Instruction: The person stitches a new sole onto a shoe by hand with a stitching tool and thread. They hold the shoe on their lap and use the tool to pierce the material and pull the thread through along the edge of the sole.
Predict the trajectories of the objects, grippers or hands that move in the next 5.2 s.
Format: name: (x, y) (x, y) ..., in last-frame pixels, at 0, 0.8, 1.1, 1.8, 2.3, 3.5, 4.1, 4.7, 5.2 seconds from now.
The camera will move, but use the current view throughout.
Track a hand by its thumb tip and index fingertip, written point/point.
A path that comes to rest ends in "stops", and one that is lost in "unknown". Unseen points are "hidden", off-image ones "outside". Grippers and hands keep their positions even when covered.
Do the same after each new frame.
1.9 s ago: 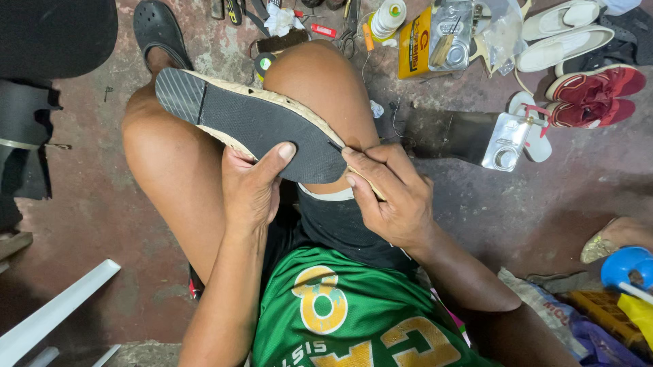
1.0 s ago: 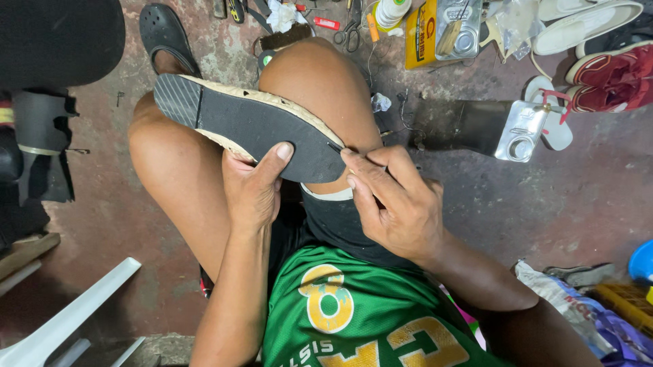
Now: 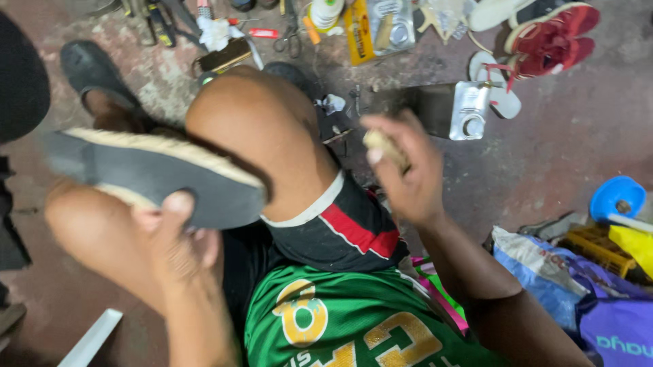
cream shoe with black sole: (155, 175) (116, 134) (128, 140) (104, 155) (147, 116) (117, 130) (128, 118) (87, 143) (127, 135)
wooden-handled stitching awl: (382, 146) (281, 191) (251, 180) (256, 186) (245, 205) (256, 194) (232, 193) (337, 134) (337, 134)
small dark gray scrap: hidden (165, 190) (182, 194) (207, 200) (186, 178) (194, 184) (192, 181) hidden hidden
left hand: (181, 196)/(159, 172) (79, 173)/(103, 142) (102, 173)/(147, 138) (110, 167)/(151, 144) (126, 143)/(143, 123) (96, 151)/(143, 145) (102, 139)/(147, 135) (39, 161)/(96, 138) (105, 137)/(105, 109)
right hand: (376, 153)/(371, 126) (263, 211)/(247, 198) (203, 206)/(201, 183) (215, 212)/(212, 197) (210, 227)/(186, 212) (225, 212)/(207, 197) (218, 201)/(203, 190) (343, 84)/(340, 76) (383, 27)/(401, 19)

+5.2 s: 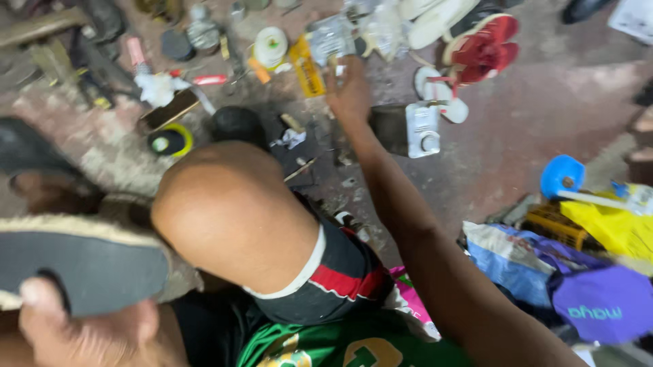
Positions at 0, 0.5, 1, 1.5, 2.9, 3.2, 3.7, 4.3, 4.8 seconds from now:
cream shoe with black sole: (66, 265) (135, 271) (87, 254) (113, 251) (122, 260) (127, 258) (123, 260) (116, 269) (112, 267)
wooden-handled stitching awl: (336, 67) (306, 144) (334, 175) (286, 231) (241, 269) (264, 267) (261, 272) (257, 273) (254, 272)
left hand: (39, 282)/(36, 241) (111, 241)/(87, 193) (144, 265)/(122, 226) (158, 262)/(153, 243) (158, 274)/(151, 248) (160, 271)/(149, 251) (160, 271)/(149, 255) (177, 274)/(157, 260) (186, 268)/(160, 253)
right hand: (324, 67)/(340, 57) (306, 138)/(300, 128) (343, 173)/(315, 139) (283, 244)/(258, 213) (249, 273)/(210, 268) (269, 274)/(242, 262) (266, 278)/(239, 269) (265, 282)/(234, 270) (260, 280)/(232, 271)

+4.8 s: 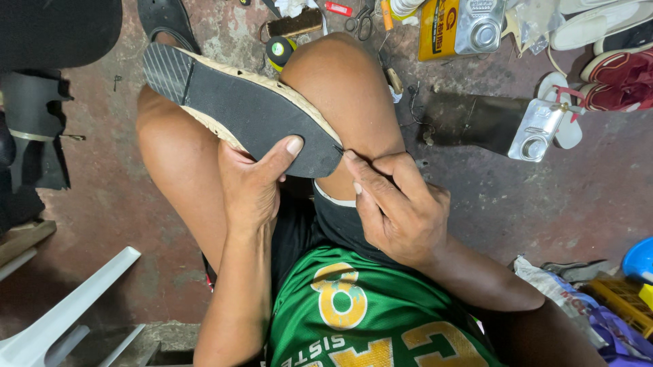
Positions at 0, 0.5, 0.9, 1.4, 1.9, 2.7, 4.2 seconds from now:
cream shoe with black sole: (243, 110) (243, 108) (240, 106) (230, 104) (231, 109) (236, 114) (246, 138)
wooden-handled stitching awl: (360, 171) (355, 166) (352, 161) (348, 155) (345, 152) (338, 145) (402, 172)
left hand: (298, 142)/(280, 119) (298, 137)/(278, 111) (301, 137)/(285, 117) (300, 135)/(284, 118) (300, 135)/(287, 122) (304, 141)/(289, 118) (284, 165)/(273, 130)
right hand: (362, 181)/(350, 156) (362, 174)/(347, 149) (358, 171)/(343, 146) (357, 167)/(339, 140) (355, 163)/(336, 137) (344, 155)/(328, 130) (383, 184)/(378, 159)

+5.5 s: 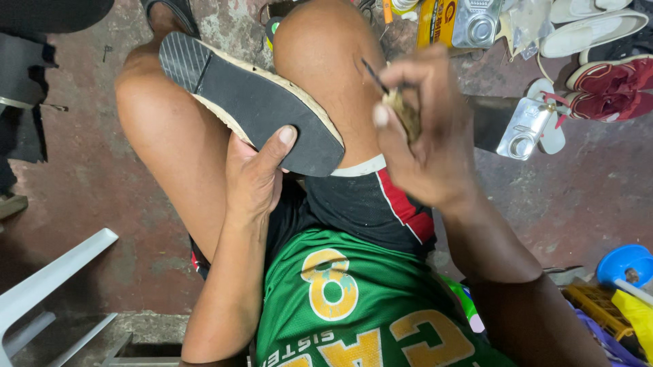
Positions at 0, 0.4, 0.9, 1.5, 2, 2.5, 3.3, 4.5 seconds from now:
cream shoe with black sole: (253, 104) (257, 109) (257, 106) (260, 104) (258, 106) (271, 114) stops
wooden-handled stitching awl: (396, 104) (370, 170) (362, 161) (358, 147) (351, 142) (366, 157) (363, 148) (353, 141)
left hand: (288, 130)/(279, 102) (292, 131)/(280, 102) (295, 130)/(281, 101) (306, 134)/(288, 106) (308, 133)/(291, 110) (310, 134)/(295, 108) (316, 130)/(306, 111) (315, 132)/(308, 115)
right hand: (380, 110)/(392, 85) (362, 170)/(358, 145) (360, 171)/(353, 146) (358, 164)/(351, 134) (352, 161)/(344, 128) (369, 169)/(360, 141) (362, 157)/(358, 134) (356, 153)/(346, 125)

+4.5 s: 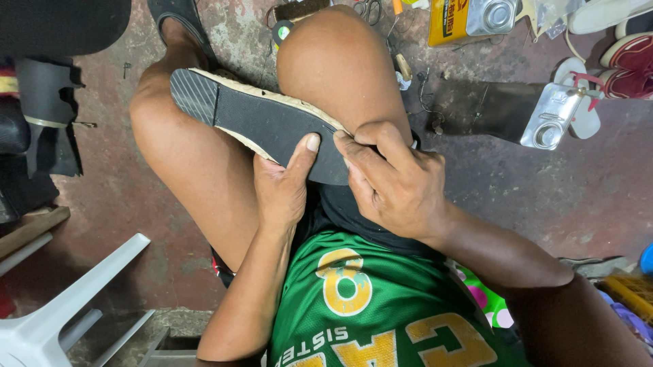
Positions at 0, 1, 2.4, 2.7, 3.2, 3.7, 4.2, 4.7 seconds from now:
cream shoe with black sole: (265, 124) (277, 132) (274, 130) (272, 132) (284, 147) (276, 140) stops
wooden-handled stitching awl: (348, 151) (360, 169) (346, 155) (355, 167) (372, 197) (349, 171) (341, 164) (335, 161)
left hand: (314, 140)/(306, 123) (317, 152)/(308, 129) (320, 150)/(313, 131) (317, 151)/(307, 128) (324, 173)/(315, 145) (319, 164)/(307, 134) stops
right hand: (353, 163)/(339, 136) (361, 180)/(351, 159) (350, 166)/(338, 143) (347, 163)/(332, 141) (361, 193)/(351, 175) (348, 179)/(338, 158) (345, 170)/(332, 151) (337, 166)/(324, 146)

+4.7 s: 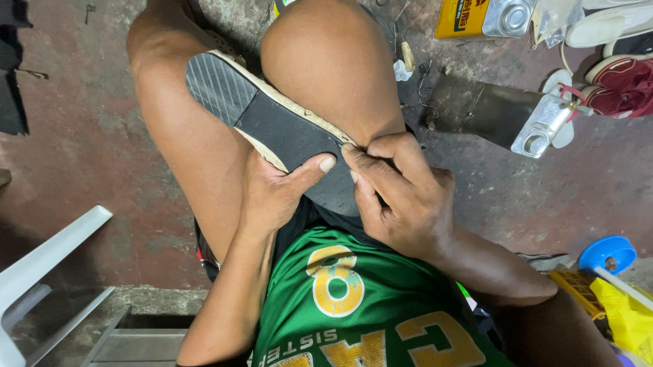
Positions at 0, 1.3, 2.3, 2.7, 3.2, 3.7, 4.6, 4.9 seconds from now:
cream shoe with black sole: (280, 131) (279, 133) (277, 130) (279, 143) (274, 141) (272, 141) (281, 151) (276, 144)
wooden-handled stitching awl: (357, 165) (352, 168) (332, 158) (354, 169) (329, 178) (321, 172) (322, 182) (317, 176)
left hand: (329, 161)/(319, 129) (315, 152)/(316, 140) (313, 150)/(315, 137) (297, 153)/(305, 133) (287, 150)/(284, 126) (291, 148)/(289, 132) (281, 146)/(285, 122) (279, 144)/(277, 115)
right hand: (356, 170)/(348, 148) (353, 171)/(342, 152) (328, 159)/(323, 143) (334, 162)/(320, 147) (322, 179)/(311, 161) (317, 168)/(306, 153) (319, 179)/(305, 163) (316, 173)/(300, 155)

